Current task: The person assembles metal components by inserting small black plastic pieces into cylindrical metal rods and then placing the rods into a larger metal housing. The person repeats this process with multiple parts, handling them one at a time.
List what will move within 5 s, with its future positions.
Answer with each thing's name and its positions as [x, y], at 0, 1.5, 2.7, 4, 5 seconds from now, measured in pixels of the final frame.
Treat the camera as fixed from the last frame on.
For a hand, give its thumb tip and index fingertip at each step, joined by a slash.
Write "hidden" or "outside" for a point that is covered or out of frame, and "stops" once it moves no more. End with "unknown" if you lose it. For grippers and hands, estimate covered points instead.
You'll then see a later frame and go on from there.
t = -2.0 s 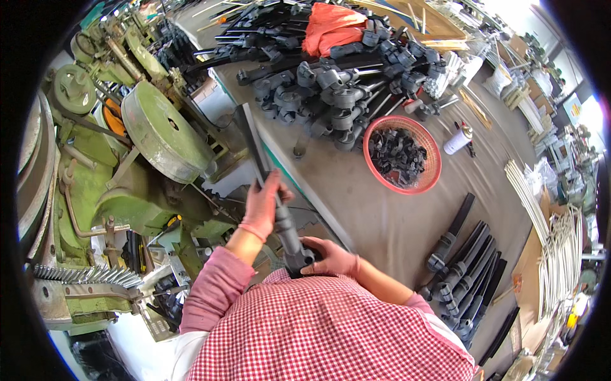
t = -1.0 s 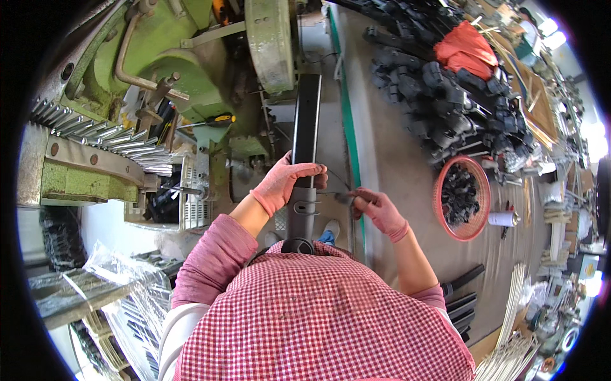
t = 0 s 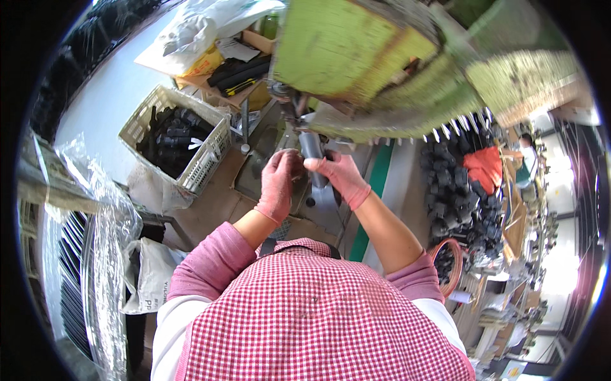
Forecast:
black metal tube with grey plastic joint: [313, 160] [267, 122] [339, 167] [495, 232] [494, 182]
small curved dark plastic clip: hidden [297, 142] [339, 172] [478, 240] [489, 181]
left hand: [288, 149]/[296, 149] [269, 109]/[269, 112] [228, 110]/[231, 120] [464, 247]/[468, 236] [478, 185]/[479, 178]
right hand: [308, 161]/[308, 159] [282, 165]/[299, 149] [326, 193]/[357, 183] [467, 250]/[470, 255] [401, 282]/[396, 288]

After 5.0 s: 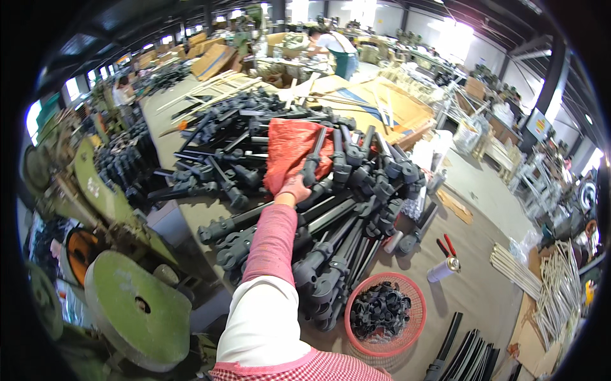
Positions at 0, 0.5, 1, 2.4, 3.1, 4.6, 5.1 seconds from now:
left hand: [307, 190]/[301, 176] [328, 256]/[330, 245] [324, 378]/[318, 367] [200, 232]/[210, 236] [238, 206]/[228, 209] [276, 144]/[277, 141] [242, 184]/[244, 181]
right hand: [368, 368]/[374, 365] outside/[407, 376] outside [324, 269]/[328, 262] [316, 246]/[320, 240] [349, 304]/[351, 300] [360, 362]/[361, 358]

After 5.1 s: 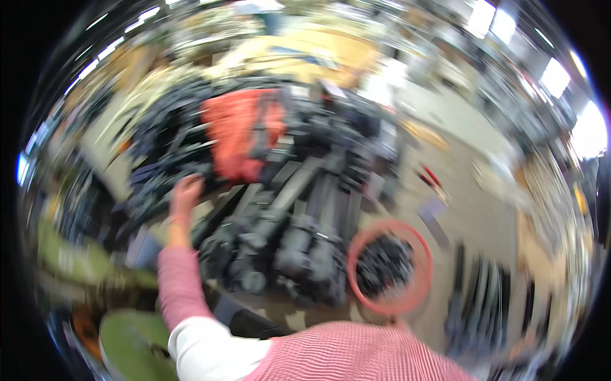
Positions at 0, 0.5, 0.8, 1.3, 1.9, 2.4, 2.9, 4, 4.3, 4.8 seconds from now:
small curved dark plastic clip: hidden hidden hidden hidden hidden [372, 283] [376, 285] [429, 297] [432, 305] [419, 300]
handful of small metal springs: hidden hidden hidden hidden hidden hidden [392, 299] [449, 325] [450, 333] hidden
left hand: [198, 182]/[200, 179] [375, 300]/[383, 295] [404, 343]/[403, 333] [409, 311]/[410, 303] [388, 280]/[388, 273] [379, 292]/[374, 292] [382, 292]/[379, 287] [436, 307]/[438, 299] [439, 316]/[440, 311] [425, 306]/[426, 305]
right hand: [381, 319]/[380, 314] [394, 344]/[393, 340] [426, 370]/[425, 367] [500, 333]/[500, 331] [401, 281]/[399, 274] [386, 300]/[381, 283] [390, 297]/[388, 290] [444, 317]/[441, 316] [447, 324]/[444, 320] [435, 317]/[429, 315]

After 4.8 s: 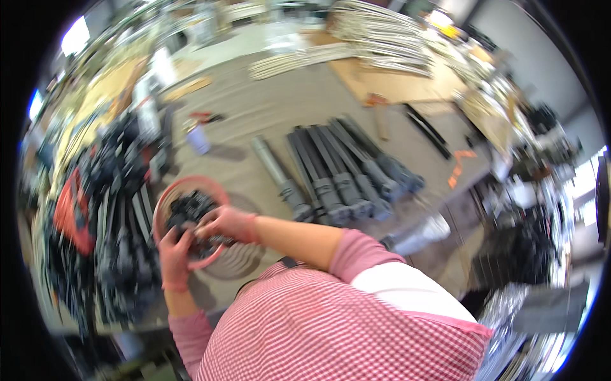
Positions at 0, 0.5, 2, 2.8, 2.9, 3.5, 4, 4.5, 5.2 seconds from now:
small curved dark plastic clip: [183, 230] hidden [231, 274] stops
small curved dark plastic clip: hidden hidden hidden hidden hidden [199, 229] [220, 228] [191, 239] [195, 239]
handful of small metal springs: hidden hidden [244, 279] [248, 224] [248, 224] [236, 225] [241, 236] [231, 241] [220, 237]
left hand: [189, 230]/[193, 228] [184, 219]/[185, 222] [229, 277]/[231, 274] [215, 238]/[215, 240] [215, 239]/[215, 242] [202, 230]/[202, 224] [228, 238]/[223, 231] [202, 243]/[204, 237] [191, 247]/[196, 239]
right hand: [200, 233]/[201, 235] [203, 212]/[203, 208] [236, 276]/[235, 279] [239, 213]/[233, 213] [237, 214]/[232, 213] [226, 219]/[220, 218] [222, 222]/[220, 223] [213, 230]/[208, 230] [207, 234]/[206, 231]

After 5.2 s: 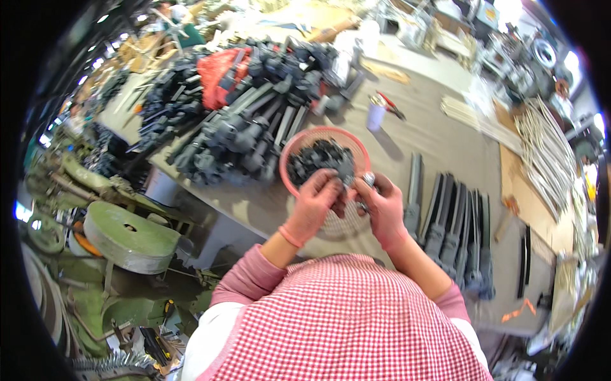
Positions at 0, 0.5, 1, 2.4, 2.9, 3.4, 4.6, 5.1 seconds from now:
small curved dark plastic clip: [344, 178] [339, 187] [287, 199] hidden hidden hidden hidden hidden
small curved dark plastic clip: hidden hidden hidden [323, 169] [338, 173] hidden [339, 183] [383, 180]
handful of small metal springs: [364, 195] [354, 202] [356, 211] [365, 202] [371, 195] [356, 176] [358, 201] [361, 210]
left hand: [336, 181]/[344, 179] [333, 192]/[337, 191] [278, 196]/[288, 194] [329, 170]/[328, 169] [332, 175]/[337, 182] [326, 151]/[326, 158] [339, 179]/[342, 180] [347, 198]/[343, 198]
right hand: [358, 184]/[356, 181] [346, 194]/[343, 196] [356, 192]/[341, 193] [359, 188]/[359, 187] [367, 174]/[356, 165] [353, 158]/[347, 155] [353, 186]/[347, 179] [353, 211]/[352, 208]

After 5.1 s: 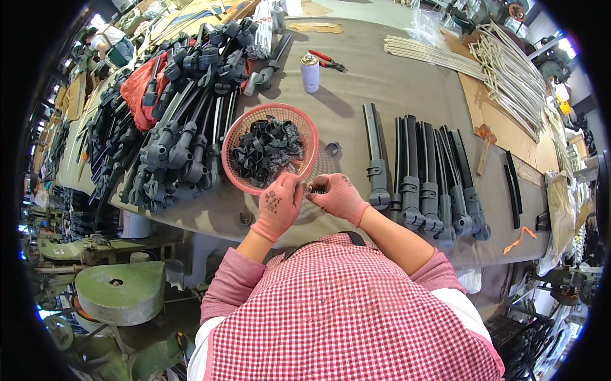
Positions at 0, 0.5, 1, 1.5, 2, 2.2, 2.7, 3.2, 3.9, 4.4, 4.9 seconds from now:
small curved dark plastic clip: [332, 149] [335, 145] [346, 142] [341, 149] [308, 200] [304, 211] [290, 214] [301, 214] [274, 216] [272, 212] [271, 209]
handful of small metal springs: [317, 189] [364, 177] [393, 176] [367, 168] [336, 205] [321, 219] [304, 221] [315, 216] [312, 197] [309, 180] [307, 171]
left hand: [297, 182]/[293, 182] [334, 158]/[332, 160] [343, 143]/[344, 149] [333, 160]/[338, 156] [307, 205]/[312, 204] [301, 217]/[305, 218] [291, 219]/[296, 219] [302, 216]/[308, 218] [270, 219]/[264, 221] [279, 177]/[277, 180] [271, 166]/[266, 164]
right hand: [309, 193]/[308, 189] [361, 160]/[356, 162] [389, 160]/[384, 156] [349, 162]/[344, 158] [319, 212]/[317, 203] [309, 227]/[307, 214] [295, 226]/[303, 218] [307, 221]/[312, 212] [279, 222]/[284, 216] [313, 173]/[305, 168] [311, 156]/[301, 151]

